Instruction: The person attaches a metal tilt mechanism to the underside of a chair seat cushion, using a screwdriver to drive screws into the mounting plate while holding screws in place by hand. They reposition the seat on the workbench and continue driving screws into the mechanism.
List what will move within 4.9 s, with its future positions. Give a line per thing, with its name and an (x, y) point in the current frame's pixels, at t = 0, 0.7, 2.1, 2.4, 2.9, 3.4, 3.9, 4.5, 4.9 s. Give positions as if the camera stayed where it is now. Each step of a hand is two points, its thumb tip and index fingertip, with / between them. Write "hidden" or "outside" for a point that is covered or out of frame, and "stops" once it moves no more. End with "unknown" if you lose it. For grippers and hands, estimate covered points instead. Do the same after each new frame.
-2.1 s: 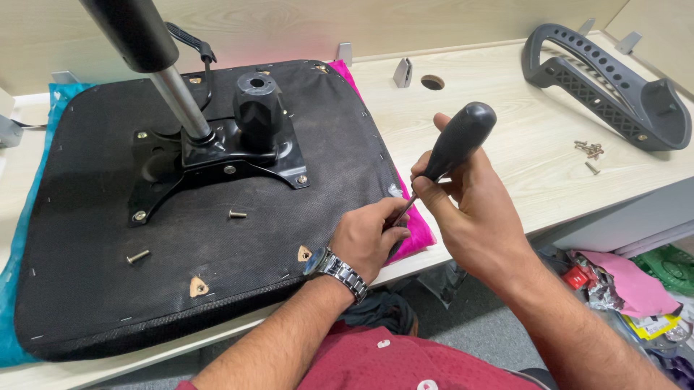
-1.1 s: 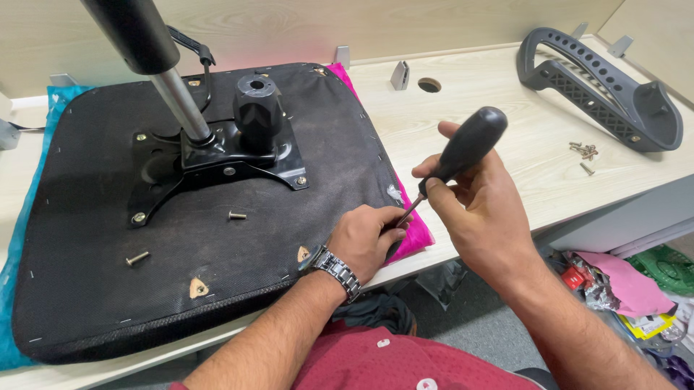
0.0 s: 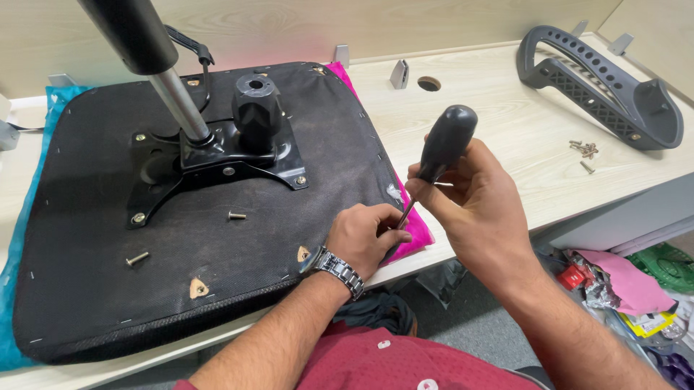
black-handled screwdriver: (435, 161) (438, 157) (445, 164) (453, 157) (444, 156) (453, 158) (451, 157) (456, 159) (448, 156)
right hand: (410, 185)/(427, 156) (412, 187)/(427, 144) (413, 188)/(425, 150) (429, 177)/(443, 129) (422, 182)/(437, 138) (426, 187)/(441, 135) (426, 183)/(440, 130) (425, 184)/(439, 137) (426, 184)/(441, 128)

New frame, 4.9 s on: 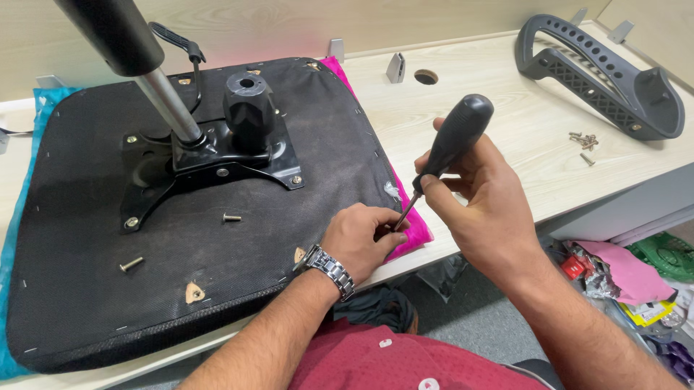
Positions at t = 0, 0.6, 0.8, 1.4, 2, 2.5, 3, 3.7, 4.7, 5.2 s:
right hand: (421, 180)/(436, 124) (422, 178)/(436, 123) (413, 180)/(429, 138) (411, 181)/(425, 147) (413, 181)/(424, 144) (409, 187)/(424, 146) (408, 187)/(420, 145) (416, 173)/(430, 120) (420, 175)/(436, 137) (426, 182)/(448, 122)

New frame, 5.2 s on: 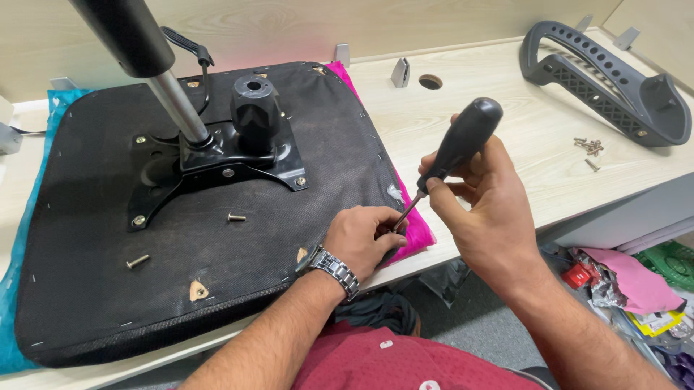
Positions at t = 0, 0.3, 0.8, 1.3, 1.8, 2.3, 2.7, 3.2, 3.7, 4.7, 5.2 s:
black-handled screwdriver: (452, 153) (452, 161) (420, 183) (354, 214) (358, 197) (356, 199) (353, 196) (375, 135) (343, 116) (308, 118) (306, 120)
left hand: (404, 236)/(403, 221) (403, 237)/(400, 223) (359, 212)/(360, 204) (276, 213)/(275, 207) (272, 213)/(271, 207) (287, 227)/(281, 226) (287, 227)/(282, 228) (291, 218)/(290, 216) (300, 174)/(301, 160) (309, 178)/(301, 173) (308, 178)/(299, 174)
right hand: (431, 185)/(453, 126) (416, 187)/(431, 145) (403, 199)/(406, 190) (340, 222)/(342, 209) (350, 191)/(349, 207) (346, 192)/(348, 205) (343, 193)/(349, 203) (365, 131)/(367, 130) (327, 124)/(336, 106) (283, 144)/(295, 120) (278, 141)/(294, 119)

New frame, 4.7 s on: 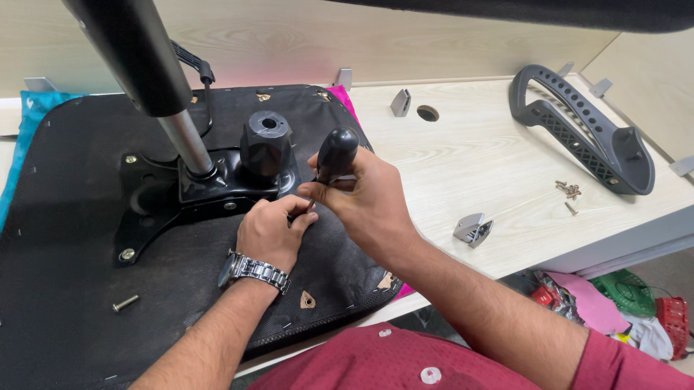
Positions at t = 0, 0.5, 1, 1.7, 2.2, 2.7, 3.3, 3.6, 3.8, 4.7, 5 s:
black-handled screwdriver: (330, 166) (326, 167) (315, 153) (321, 159) (330, 166) (332, 160) (330, 157) (336, 162) (333, 154) (330, 148) (324, 155)
right hand: (301, 192)/(315, 166) (295, 188)/(313, 164) (305, 178)/(314, 161) (298, 184)/(309, 160) (294, 189)/(313, 156) (305, 184)/(321, 151) (311, 179)/(322, 156) (305, 183)/(320, 156) (310, 176)/(327, 127) (313, 176)/(324, 150) (303, 184)/(316, 158)

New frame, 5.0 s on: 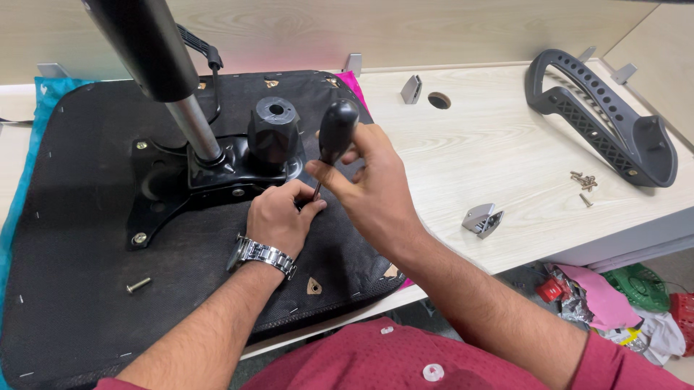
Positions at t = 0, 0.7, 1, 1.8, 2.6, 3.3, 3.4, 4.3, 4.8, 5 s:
black-handled screwdriver: (333, 141) (334, 139) (337, 138) (333, 136) (347, 147) (334, 140) (332, 145) (334, 139) stops
right hand: (311, 169)/(324, 143) (315, 165)/(327, 147) (314, 163)/(329, 138) (316, 163)/(328, 135) (322, 166)/(333, 128) (311, 168)/(330, 144) (307, 173)/(327, 153) (320, 164)/(324, 137) (324, 166)/(334, 136) (318, 166)/(330, 140)

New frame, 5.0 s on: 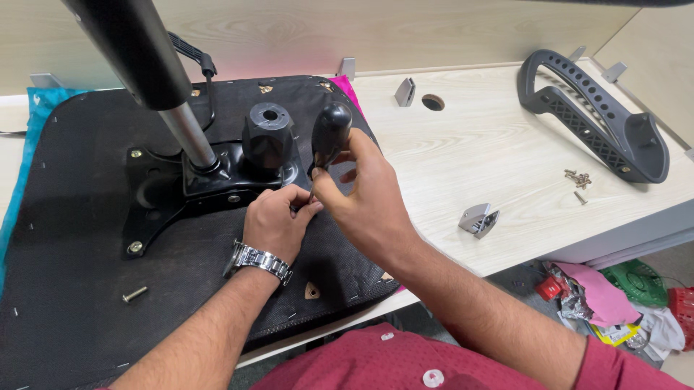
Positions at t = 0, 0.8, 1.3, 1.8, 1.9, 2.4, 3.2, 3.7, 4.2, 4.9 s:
left hand: (319, 206)/(310, 203) (321, 207)/(310, 205) (322, 207)/(307, 205) (320, 206)/(307, 204) (320, 206)/(308, 204) (321, 208)/(307, 206) (320, 207)/(310, 207) (321, 207)/(310, 207) (319, 204)/(310, 197) (326, 193)/(307, 165)
right hand: (313, 172)/(324, 146) (308, 181)/(329, 146) (307, 173)/(320, 159) (307, 172)/(322, 157) (310, 172)/(320, 152) (307, 173)/(320, 148) (318, 160)/(330, 130) (326, 168)/(333, 131) (318, 161)/(324, 135) (308, 163)/(317, 132)

